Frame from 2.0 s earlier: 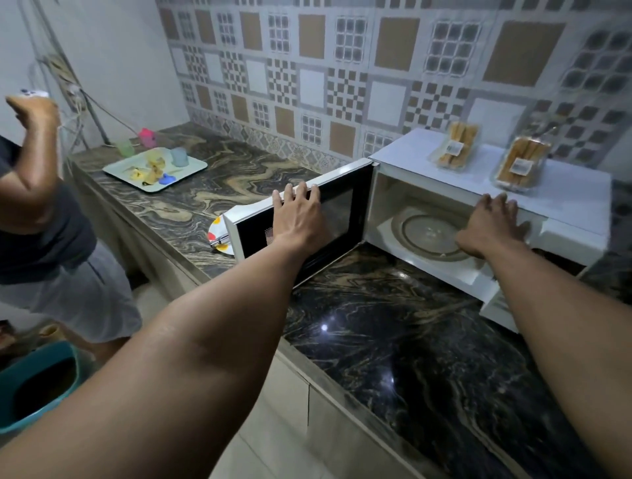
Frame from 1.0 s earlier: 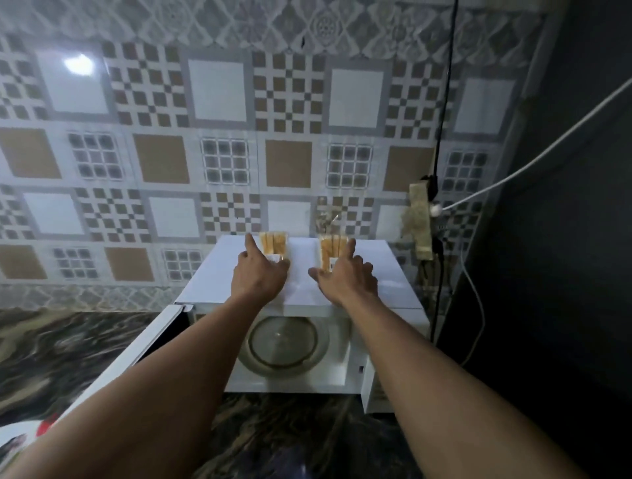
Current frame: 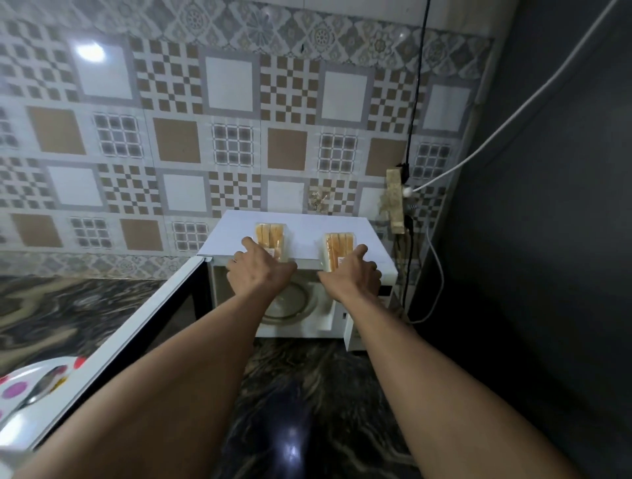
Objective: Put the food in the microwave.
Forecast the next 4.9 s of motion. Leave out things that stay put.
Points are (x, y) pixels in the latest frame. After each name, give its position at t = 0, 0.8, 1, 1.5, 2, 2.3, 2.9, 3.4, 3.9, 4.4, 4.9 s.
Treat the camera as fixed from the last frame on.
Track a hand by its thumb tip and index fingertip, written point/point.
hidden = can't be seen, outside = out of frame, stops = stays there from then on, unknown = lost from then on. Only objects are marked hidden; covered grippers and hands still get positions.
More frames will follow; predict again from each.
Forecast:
clear plastic sandwich container: (270, 244) (254, 375) (253, 393) (249, 388) (248, 387) (248, 387) (245, 393) stops
clear plastic sandwich container: (339, 252) (327, 382) (324, 400) (320, 393) (320, 387) (320, 387) (321, 399) (321, 399) (322, 395) (323, 388) (321, 368)
stack of sandwich slices: (270, 239) (253, 371) (251, 389) (247, 387) stops
stack of sandwich slices: (339, 249) (328, 380) (324, 398) (320, 391) (320, 387) (320, 386) (322, 398) (322, 398) (322, 398) (322, 398) (321, 384)
left hand: (293, 265)/(255, 251) (285, 398)/(237, 388) (275, 418)/(232, 407) (269, 416)/(235, 402) (269, 415)/(230, 398) (272, 415)/(228, 397) (305, 456)/(308, 462) (305, 450)/(311, 454) (304, 444)/(303, 453) (308, 382)/(313, 368) (314, 343)/(315, 332)
right hand: (320, 276)/(359, 254) (306, 412)/(354, 378) (302, 427)/(345, 399) (295, 417)/(338, 393) (296, 409)/(340, 388) (294, 407)/(343, 381) (327, 436)/(325, 437) (335, 428)/(332, 435) (336, 407)/(331, 406) (342, 372)/(339, 358) (311, 391)/(334, 382)

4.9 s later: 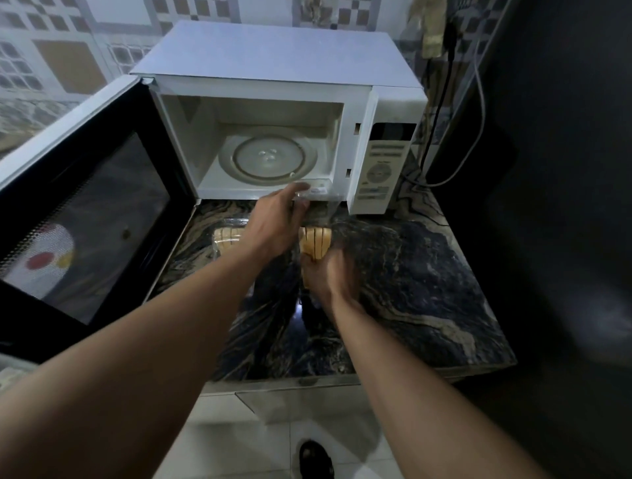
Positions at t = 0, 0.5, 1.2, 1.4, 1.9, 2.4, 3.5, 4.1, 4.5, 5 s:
clear plastic sandwich container: (316, 227) (313, 225) (321, 232) (318, 243) (318, 257) (324, 255) stops
stack of sandwich slices: (315, 244) (313, 244) (328, 237) (335, 243) (373, 240) (359, 195) (291, 143) (290, 146) stops
left hand: (305, 197)/(308, 185) (299, 193)/(300, 176) (301, 212)/(307, 187) (299, 221)/(306, 193) (295, 271)/(303, 219) (281, 276)/(305, 252) (294, 223)/(292, 210) (296, 222)/(289, 209) (295, 257)/(291, 230) (269, 336)/(277, 310)
right hand: (304, 251)/(331, 243) (304, 257)/(324, 254) (321, 252)/(336, 252) (327, 257)/(345, 257) (366, 253)/(386, 254) (354, 209)/(371, 209) (280, 148)/(291, 144) (286, 145)/(294, 148) (296, 176)/(300, 173) (278, 232)/(273, 219)

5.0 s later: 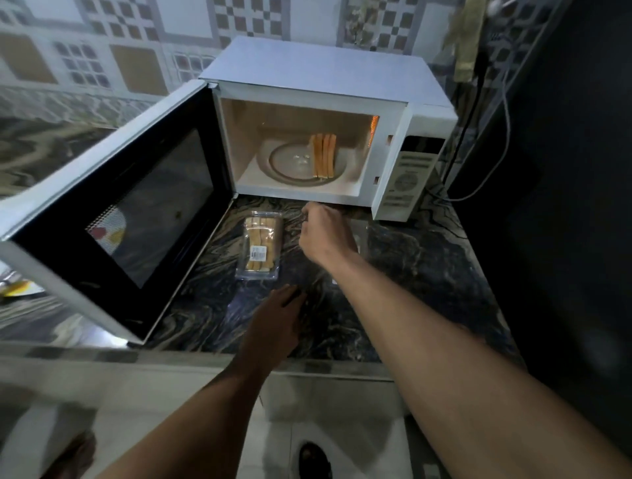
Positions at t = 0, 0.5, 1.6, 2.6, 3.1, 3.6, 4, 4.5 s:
clear plastic sandwich container: (260, 245) (260, 245) (261, 241) (264, 223) (265, 212) (261, 212) (256, 223) (250, 236)
stack of sandwich slices: (261, 242) (261, 242) (261, 242) (261, 238) (264, 230) (261, 227) (272, 236) (291, 222)
left hand: (291, 322)/(300, 299) (237, 286)/(235, 278) (245, 272)/(243, 275) (239, 200)/(246, 189) (241, 195)/(249, 186) (234, 201)/(246, 191) (227, 216)/(241, 198) (227, 255)/(239, 228)
right hand: (311, 225)/(307, 213) (269, 280)/(264, 277) (272, 261)/(265, 255) (258, 244)/(275, 234) (257, 242)/(272, 236) (252, 240)/(262, 243) (267, 248)/(282, 244) (284, 236)/(303, 230)

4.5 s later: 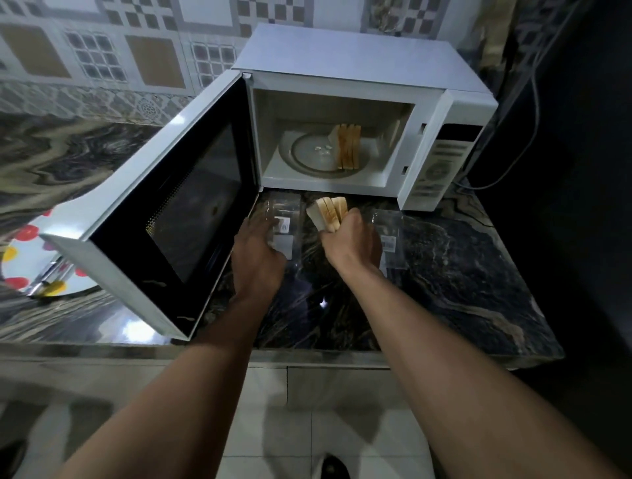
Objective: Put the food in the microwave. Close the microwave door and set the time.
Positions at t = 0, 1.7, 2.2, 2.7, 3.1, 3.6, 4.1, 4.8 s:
clear plastic sandwich container: (282, 229) (282, 232) (282, 232) (282, 232) (283, 234) (286, 240) (291, 240) (294, 240)
stack of sandwich slices: (329, 214) (317, 133) (321, 144) stops
left hand: (269, 248)/(279, 222) (343, 223)/(334, 203) (342, 240)/(337, 224) (332, 278)/(331, 261) (284, 291)/(290, 294) (272, 255)/(268, 260) (276, 257)/(267, 263) (363, 242)/(356, 254)
right hand: (326, 228)/(343, 222) (321, 128)/(323, 137) (326, 158)/(326, 159) (293, 194)/(313, 195) (291, 244)/(307, 220) (302, 257)/(304, 255) (309, 260)/(314, 258) (407, 236)/(422, 221)

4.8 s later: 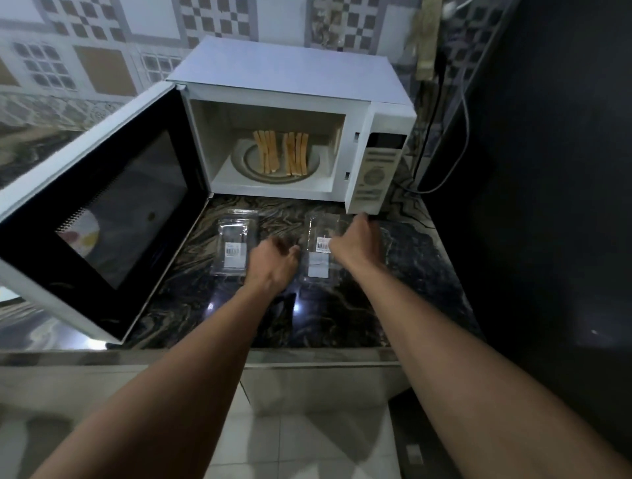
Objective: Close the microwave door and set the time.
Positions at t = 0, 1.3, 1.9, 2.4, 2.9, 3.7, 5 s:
white microwave door with black window: (114, 212) (114, 212) (114, 212) (114, 212) (114, 212) (114, 212) (156, 228)
clear plastic sandwich container: (235, 244) (235, 244) (239, 239) (244, 230) (230, 111) (255, 43) (258, 47)
clear plastic sandwich container: (323, 248) (309, 246) (308, 241) (312, 235) (340, 141) (326, 49) (329, 55)
left hand: (296, 245)/(292, 256) (291, 266)/(284, 277) (264, 260)/(218, 244) (265, 251)/(227, 244) (259, 147)/(201, 130) (276, 65)/(234, 53) (183, 81)/(152, 70)
right hand: (336, 238)/(352, 224) (321, 270)/(324, 269) (284, 264)/(328, 246) (286, 262)/(340, 238) (307, 172)/(379, 153) (303, 64)/(343, 57) (261, 87)/(314, 56)

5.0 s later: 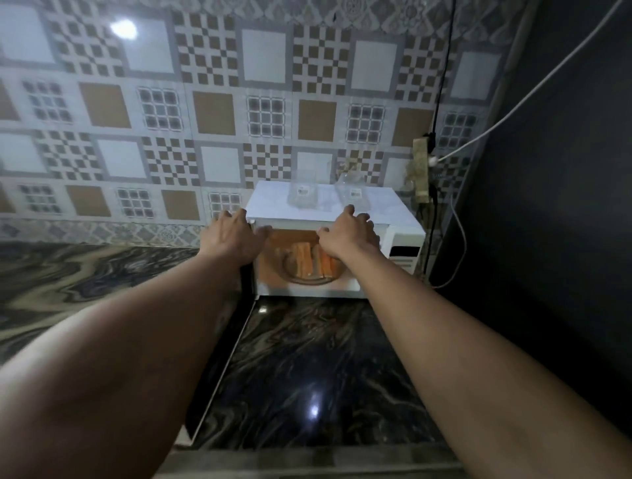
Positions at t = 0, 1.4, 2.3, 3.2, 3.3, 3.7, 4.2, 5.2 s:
white microwave door with black window: (225, 331) (269, 321) (313, 267) (305, 263) (304, 263) stops
left hand: (269, 226)/(243, 217) (271, 274)/(272, 263) (346, 241)/(327, 219) (337, 225)/(328, 222) (337, 228)/(329, 219) (352, 260)/(339, 233) (370, 333)/(358, 316) (374, 333)/(359, 314)
right hand: (321, 227)/(354, 206) (286, 309)/(292, 316) (368, 245)/(376, 222) (374, 234)/(373, 227) (371, 237)/(373, 219) (378, 255)/(391, 225) (402, 284)/(416, 264) (396, 291)/(409, 276)

